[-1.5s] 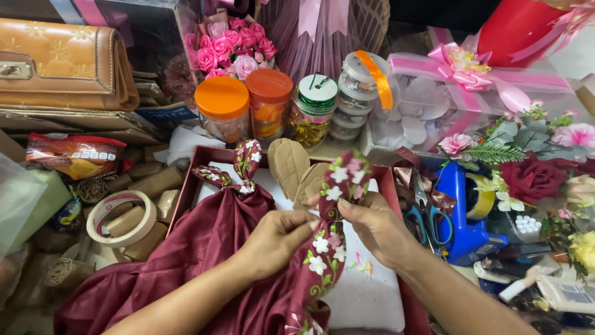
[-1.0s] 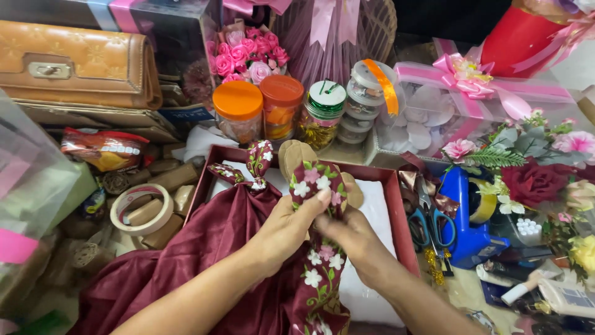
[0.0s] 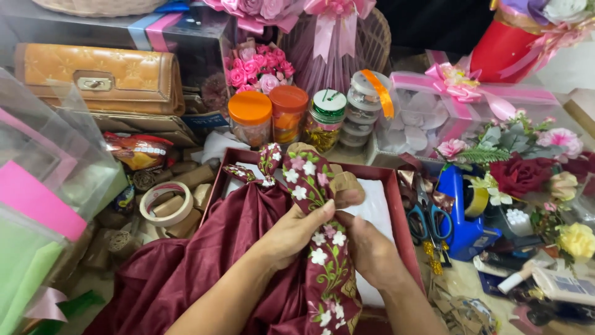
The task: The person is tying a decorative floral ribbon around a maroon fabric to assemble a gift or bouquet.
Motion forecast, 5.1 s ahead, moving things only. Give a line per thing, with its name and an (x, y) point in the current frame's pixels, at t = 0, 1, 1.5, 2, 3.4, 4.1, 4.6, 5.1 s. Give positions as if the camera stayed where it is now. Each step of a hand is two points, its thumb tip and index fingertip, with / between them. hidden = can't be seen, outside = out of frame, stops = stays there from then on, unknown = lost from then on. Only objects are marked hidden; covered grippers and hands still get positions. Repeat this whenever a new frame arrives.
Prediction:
maroon fabric with floral embroidery: (325, 251) (328, 256) (335, 252) (340, 261) (353, 262) (354, 263) (344, 252) (355, 261)
left hand: (334, 203)/(355, 196) (340, 216)/(345, 236) (338, 213)/(339, 214) (350, 230)/(343, 221) (351, 237)/(353, 236) (351, 227)/(351, 235) (342, 214)/(339, 222) (363, 238)/(352, 236)
right hand: (356, 216)/(321, 210) (339, 231)/(328, 233) (353, 224)/(350, 237) (344, 247)/(333, 234) (386, 218)/(373, 201) (378, 220)/(364, 208) (363, 227)/(351, 213) (377, 223)/(370, 206)

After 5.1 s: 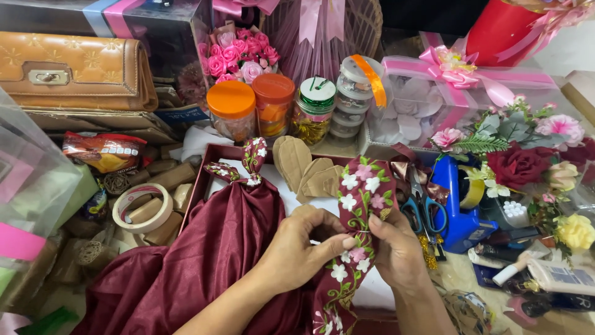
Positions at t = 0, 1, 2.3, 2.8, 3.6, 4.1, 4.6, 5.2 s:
maroon fabric with floral embroidery: (346, 262) (353, 268) (331, 274) (334, 265) (338, 266) (334, 266) (337, 262) (325, 258)
left hand: (354, 240)/(342, 236) (346, 237)/(341, 247) (330, 212)/(327, 217) (315, 199)/(313, 221) (316, 209)/(335, 200) (318, 203)/(321, 214) (332, 207)/(336, 191) (328, 203)/(342, 183)
right hand: (369, 220)/(361, 201) (401, 212)/(374, 216) (348, 237)/(319, 258) (344, 276)/(334, 268) (343, 268)/(308, 266) (341, 277)/(308, 276) (335, 247)/(329, 250) (329, 243)/(317, 208)

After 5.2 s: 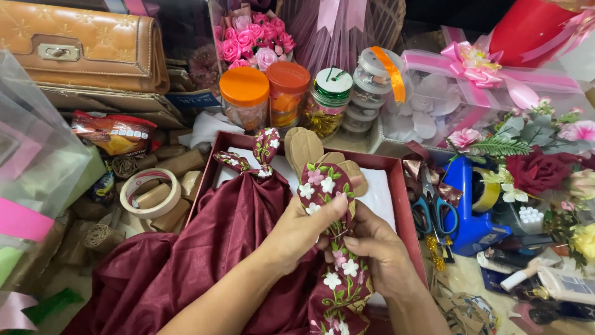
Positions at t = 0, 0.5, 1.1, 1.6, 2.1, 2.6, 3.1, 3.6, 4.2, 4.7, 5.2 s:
maroon fabric with floral embroidery: (338, 256) (319, 247) (316, 240) (322, 246) (325, 248) (336, 269) (350, 292) (346, 288) (348, 281) (348, 283) (355, 277)
left hand: (346, 201)/(359, 180) (324, 177)/(346, 183) (315, 172)/(350, 183) (319, 178)/(350, 177) (315, 171)/(358, 202) (356, 220)/(374, 230) (357, 260)/(367, 263) (361, 250)/(359, 254) (358, 251)/(364, 255) (357, 254)/(366, 267) (345, 243)/(359, 223)
right hand: (343, 241)/(331, 204) (330, 234)/(329, 220) (323, 241)/(330, 226) (320, 247)/(313, 217) (324, 263)/(320, 241) (348, 244)/(332, 226) (411, 206)/(379, 188) (384, 217)/(373, 214) (428, 191)/(364, 195) (396, 215)/(372, 204) (374, 223)/(365, 231)

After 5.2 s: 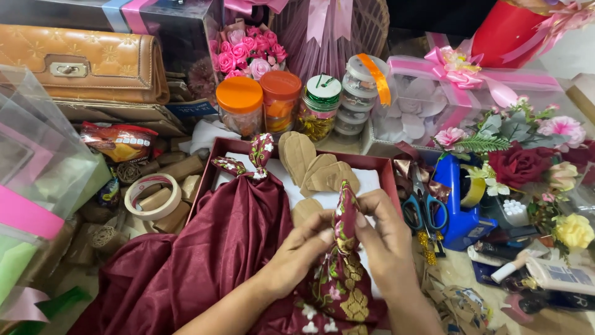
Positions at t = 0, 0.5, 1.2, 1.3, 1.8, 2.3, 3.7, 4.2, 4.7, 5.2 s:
maroon fabric with floral embroidery: (340, 265) (321, 256) (304, 250) (304, 252) (310, 254) (317, 255) (319, 256) (313, 251) stops
left hand: (331, 234)/(346, 216) (298, 224)/(338, 207) (300, 223)/(311, 244) (317, 229)/(308, 257) (309, 220)/(323, 232) (313, 222)/(338, 199) (316, 220)/(323, 232) (313, 211)/(331, 195) (315, 221)/(327, 192) (312, 217)/(324, 193)
right hand: (355, 213)/(348, 222) (352, 235)/(340, 226) (315, 246)/(304, 230) (315, 250)/(310, 255) (321, 231)/(321, 228) (339, 227)/(338, 230) (343, 220)/(347, 232) (329, 216)/(324, 211) (328, 241)/(332, 237) (324, 234)/(337, 237)

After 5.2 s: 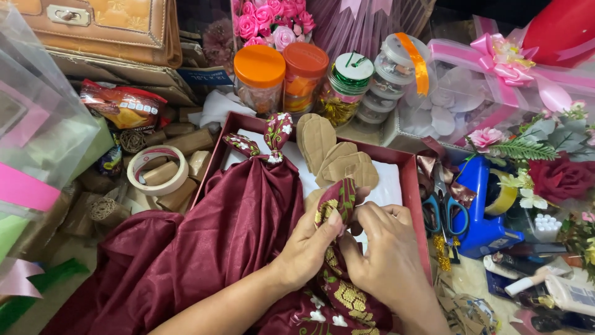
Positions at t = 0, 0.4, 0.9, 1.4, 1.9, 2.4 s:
maroon fabric with floral embroidery: (333, 253) (323, 246) (313, 243) (313, 246) (331, 243) (335, 257)
left hand: (337, 216)/(350, 189) (300, 192)/(343, 173) (308, 184)/(335, 167) (293, 182)/(345, 177) (332, 199)/(319, 170) (344, 225)/(335, 218)
right hand: (342, 232)/(357, 237) (348, 253)/(359, 223) (343, 272)/(337, 271) (349, 252)/(338, 247) (343, 245)/(332, 244) (350, 231)/(363, 244)

